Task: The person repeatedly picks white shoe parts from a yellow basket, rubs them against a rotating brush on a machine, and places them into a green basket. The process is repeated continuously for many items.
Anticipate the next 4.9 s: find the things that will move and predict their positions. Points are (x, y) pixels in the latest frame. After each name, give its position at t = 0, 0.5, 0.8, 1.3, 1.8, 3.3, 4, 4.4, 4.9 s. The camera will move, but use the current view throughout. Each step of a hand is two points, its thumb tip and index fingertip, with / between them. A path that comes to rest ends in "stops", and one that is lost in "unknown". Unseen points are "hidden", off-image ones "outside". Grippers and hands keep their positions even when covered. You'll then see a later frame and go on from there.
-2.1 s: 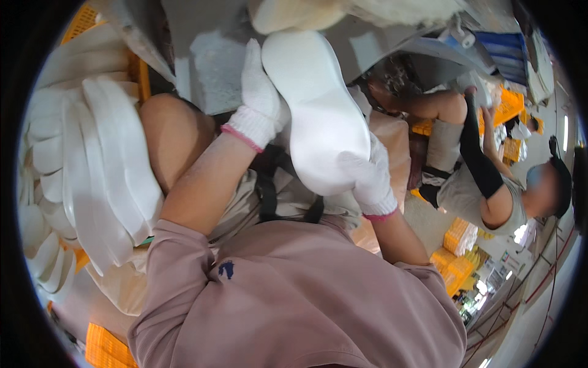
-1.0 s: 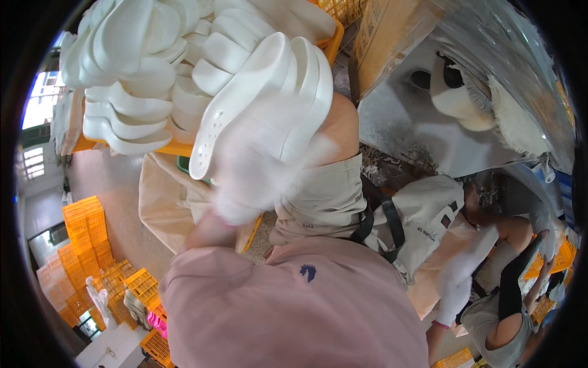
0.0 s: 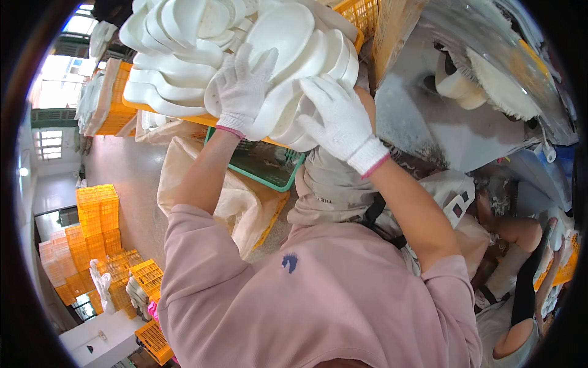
white shoe sole: (265, 57) (436, 174) (485, 182) (447, 139) (466, 111) (439, 167) (441, 122) (447, 112) (439, 122)
left hand: (268, 78)/(266, 47) (410, 183)/(425, 165) (480, 145)/(483, 140) (445, 137)/(447, 129) (453, 94)/(439, 96) (448, 95)/(459, 110) (426, 79)/(444, 93) (438, 106)/(435, 102) (437, 94)/(441, 96)
right hand: (306, 122)/(306, 90) (478, 208)/(472, 195) (480, 219)/(494, 212) (477, 122)/(483, 119) (493, 121)/(500, 128) (436, 112)/(437, 109) (427, 126)/(445, 114) (434, 104)/(450, 114) (423, 146)/(433, 143)

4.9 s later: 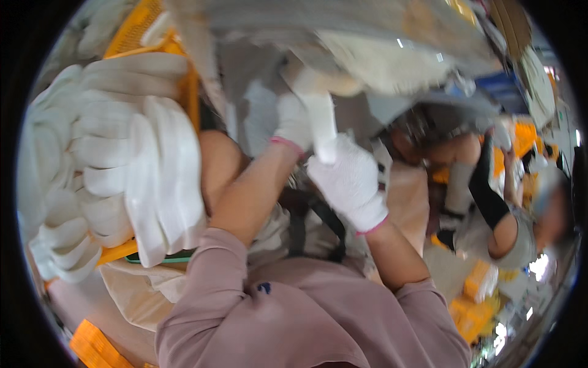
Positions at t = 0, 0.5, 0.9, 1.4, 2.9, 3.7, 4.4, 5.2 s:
white shoe sole: (321, 118) (335, 147) (352, 157) hidden hidden hidden hidden hidden
white shoe sole: (142, 189) (142, 189) (142, 189) (146, 198) (355, 92) (336, 110) (330, 114) (334, 106)
left hand: (306, 83)/(312, 81) (296, 103)/(331, 100) (313, 102)/(325, 105) (173, 225)/(152, 188) (319, 77)/(318, 79) (318, 106)/(306, 101) (293, 75)/(313, 71) (349, 107)/(345, 96)
right hand: (314, 160)/(323, 149) (335, 200)/(343, 184) (373, 213)/(366, 198) (329, 210)/(325, 191) (381, 100)/(381, 93) (370, 85)/(378, 81) (330, 138)/(334, 121) (322, 105)/(330, 102)

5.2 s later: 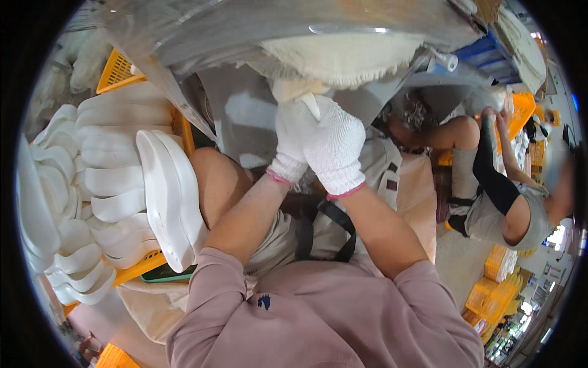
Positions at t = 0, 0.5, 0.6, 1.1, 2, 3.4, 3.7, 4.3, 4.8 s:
white shoe sole: (311, 106) (307, 141) (317, 147) (302, 109) (325, 139) hidden hidden hidden hidden
white shoe sole: (162, 198) (162, 198) (162, 198) (162, 198) (162, 198) (250, 267) (158, 200) (171, 195) (171, 195)
white shoe sole: (187, 193) (187, 193) (187, 193) (187, 193) (187, 193) (274, 295) (269, 273) (367, 162) (315, 97)
left hand: (330, 103)/(325, 93) (281, 77)/(311, 81) (281, 91)/(320, 96) (278, 85)/(300, 85) (296, 96)/(331, 91) (240, 286)/(232, 232) (204, 218)/(178, 200) (346, 135)/(351, 127) (286, 104)/(273, 103)
right hand: (300, 106)/(309, 102) (296, 149)/(295, 133) (304, 184)/(315, 145) (286, 128)/(313, 104) (343, 183)/(343, 159) (300, 281)/(276, 197) (322, 248)/(307, 208) (398, 208)/(407, 180) (357, 86)/(357, 79)

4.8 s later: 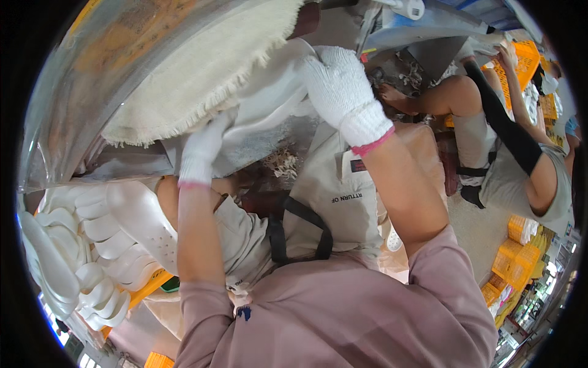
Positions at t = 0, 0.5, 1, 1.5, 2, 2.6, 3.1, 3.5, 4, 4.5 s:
white shoe sole: (266, 92) (320, 62) (308, 124) (268, 115) (306, 160) (273, 128) (256, 103) (274, 115) (287, 139) (319, 144)
left hand: (236, 109)/(230, 108) (295, 56)/(302, 57) (297, 99)/(296, 92) (226, 90)/(238, 77) (242, 90)/(268, 87) (231, 94)/(261, 83) (223, 107)/(254, 89) (249, 82)/(267, 66) (246, 110)/(292, 93) (232, 125)/(249, 115)
right hand: (301, 70)/(301, 61) (328, 88)/(365, 54) (295, 98)/(304, 62) (267, 154)/(257, 132) (243, 147)/(248, 124) (256, 174)/(260, 141) (239, 152)/(260, 121) (266, 150)/(268, 134) (316, 203)/(311, 176) (369, 192)/(370, 170)

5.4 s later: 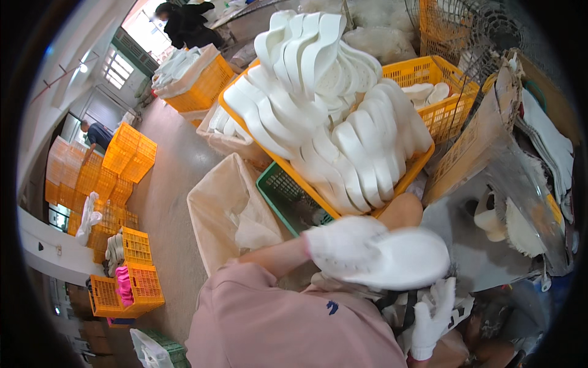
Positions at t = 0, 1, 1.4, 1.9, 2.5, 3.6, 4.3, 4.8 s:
white shoe sole: (386, 258) (465, 266) (496, 241) (495, 268) (467, 248) (480, 239) (456, 267) (470, 244)
left hand: (380, 251)/(386, 245) (471, 260)/(472, 256) (486, 225)/(485, 223) (491, 260)/(492, 262) (470, 224)/(476, 235) (478, 248)/(479, 241) (476, 220)/(481, 232) (473, 211)/(479, 221)
right hand: (425, 304)/(444, 282) (498, 255)/(500, 255) (510, 257)/(514, 261) (479, 291)/(490, 271) (465, 252)/(475, 245) (471, 240)/(477, 237) (445, 263)/(464, 247) (460, 242)/(472, 243)

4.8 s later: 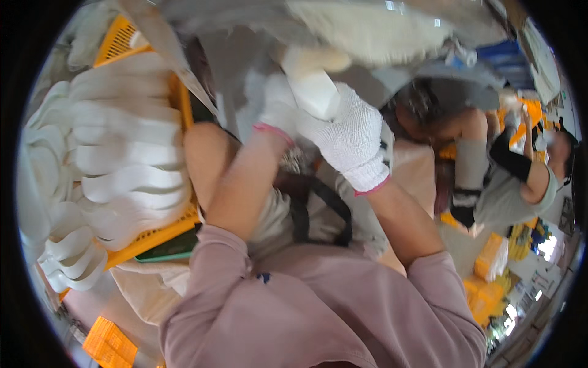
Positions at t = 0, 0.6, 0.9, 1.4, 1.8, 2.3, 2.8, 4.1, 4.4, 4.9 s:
white shoe sole: (314, 92) (318, 110) (314, 84) (358, 150) (368, 143) hidden hidden hidden hidden hidden
stack of white shoe soles: (32, 193) (32, 193) (32, 193) (32, 193) (32, 193) (32, 193) (32, 193) (44, 243) (57, 189) (55, 214)
left hand: (283, 57)/(302, 57) (292, 70)/(305, 69) (288, 56)/(304, 56) (294, 79)/(331, 75) (305, 107)/(313, 107) (111, 149)/(83, 144) (109, 193)/(99, 178) unknown
right hand: (294, 113)/(313, 96) (318, 157)/(333, 138) (313, 121)/(316, 113) (375, 181)/(370, 158) (402, 201)/(406, 180) (375, 187)/(374, 172) (90, 163)/(85, 144) (93, 259)/(88, 230) (113, 233)/(85, 204) (99, 220)/(72, 176)

